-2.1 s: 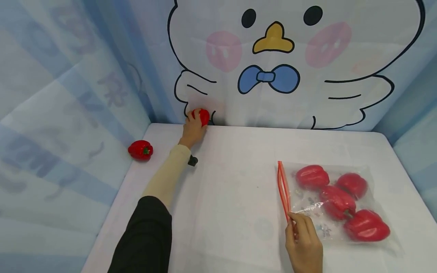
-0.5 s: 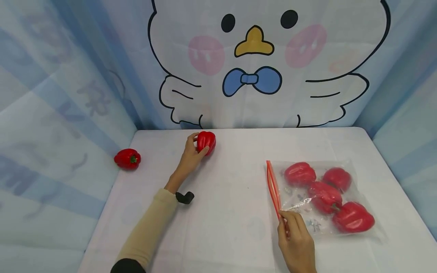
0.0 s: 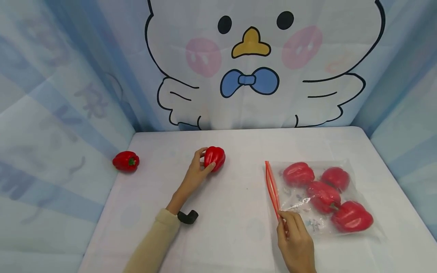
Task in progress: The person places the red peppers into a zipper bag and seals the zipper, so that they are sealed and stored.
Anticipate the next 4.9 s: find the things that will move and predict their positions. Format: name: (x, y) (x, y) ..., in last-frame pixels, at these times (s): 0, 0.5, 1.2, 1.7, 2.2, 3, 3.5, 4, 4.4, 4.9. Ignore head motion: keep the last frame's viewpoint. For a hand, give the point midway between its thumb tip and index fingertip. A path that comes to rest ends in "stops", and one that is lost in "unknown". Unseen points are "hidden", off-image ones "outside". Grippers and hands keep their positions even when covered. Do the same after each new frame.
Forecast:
red bell pepper: (214, 159) (225, 172) (241, 181) (252, 185) (263, 189) (277, 196) (283, 198) (293, 204) (301, 208) (306, 209)
left hand: (213, 156) (223, 168) (240, 177) (251, 181) (262, 186) (275, 195) (280, 197) (287, 199) (293, 201) (296, 201)

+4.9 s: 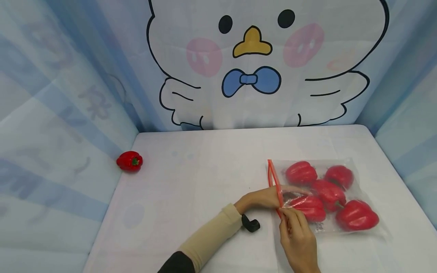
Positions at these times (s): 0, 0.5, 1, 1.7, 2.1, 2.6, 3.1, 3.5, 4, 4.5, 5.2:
red bell pepper: (309, 208) (312, 204) (314, 199) (317, 206) (321, 212) stops
left hand: (299, 200) (305, 197) (306, 194) (297, 198) (300, 202) (301, 202) (286, 196) (264, 182) (229, 164) (194, 158) (161, 153)

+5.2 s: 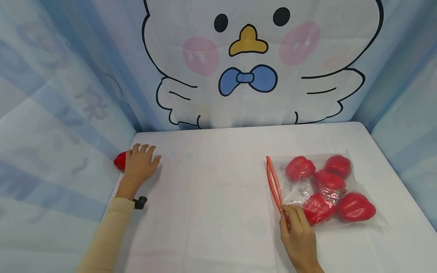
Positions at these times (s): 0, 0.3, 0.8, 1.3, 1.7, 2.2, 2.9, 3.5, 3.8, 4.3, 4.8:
red bell pepper: (126, 161) (126, 161) (129, 160) (129, 160) (131, 160) (139, 158) (165, 163) (198, 170) (214, 175) (238, 179) (255, 183)
left hand: (158, 152) (150, 156) (141, 160) (139, 160) (140, 159) (146, 157) (170, 160) (200, 165) (214, 170) (238, 173) (254, 178)

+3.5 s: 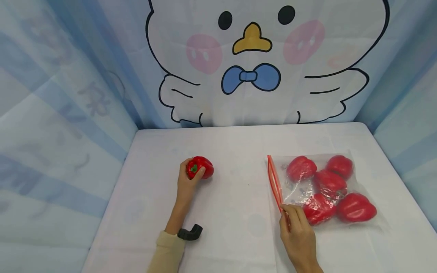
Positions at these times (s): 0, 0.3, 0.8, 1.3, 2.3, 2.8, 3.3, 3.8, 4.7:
red bell pepper: (200, 168) (216, 173) (239, 177) (255, 182) (279, 192) (290, 193) (298, 192) (303, 189) (307, 189)
left hand: (201, 163) (216, 168) (239, 172) (255, 177) (276, 190) (283, 192) (288, 190) (294, 187) (301, 189)

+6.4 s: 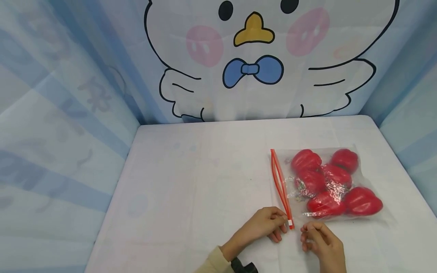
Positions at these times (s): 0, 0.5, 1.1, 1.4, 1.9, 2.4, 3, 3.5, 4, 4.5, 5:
left hand: (289, 219) (290, 221) (294, 223) (294, 224) (297, 223) (292, 221) (293, 223) (292, 213) (286, 200) (283, 190) (280, 180)
right hand: (304, 222) (298, 230) (294, 227) (294, 226) (297, 226) (292, 223) (291, 225) (291, 228) stops

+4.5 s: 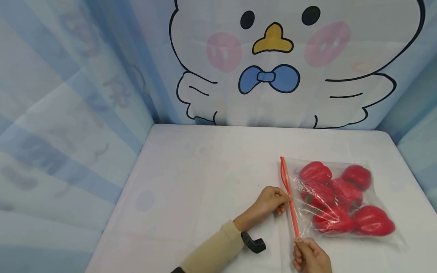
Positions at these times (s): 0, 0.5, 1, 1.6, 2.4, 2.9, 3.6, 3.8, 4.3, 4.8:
red bell pepper: (333, 220) (333, 220) (333, 220) (333, 220) (333, 220) (333, 220) (333, 220) (332, 219) (315, 211) (290, 203)
red bell pepper: (318, 195) (318, 195) (318, 195) (318, 195) (318, 195) (318, 195) (318, 195) (316, 194) (304, 188) (281, 181)
clear bag with red zipper: (337, 200) (337, 200) (337, 199) (336, 199) (336, 199) (336, 199) (334, 199) (334, 199) (321, 193) (296, 186)
left hand: (291, 200) (290, 189) (289, 184) (289, 186) (285, 173) (283, 164) (282, 168) (284, 179) (277, 173) (257, 167)
right hand: (295, 238) (295, 238) (295, 235) (293, 233) (293, 236) (292, 236) (291, 237) (291, 234) (302, 232) (315, 235)

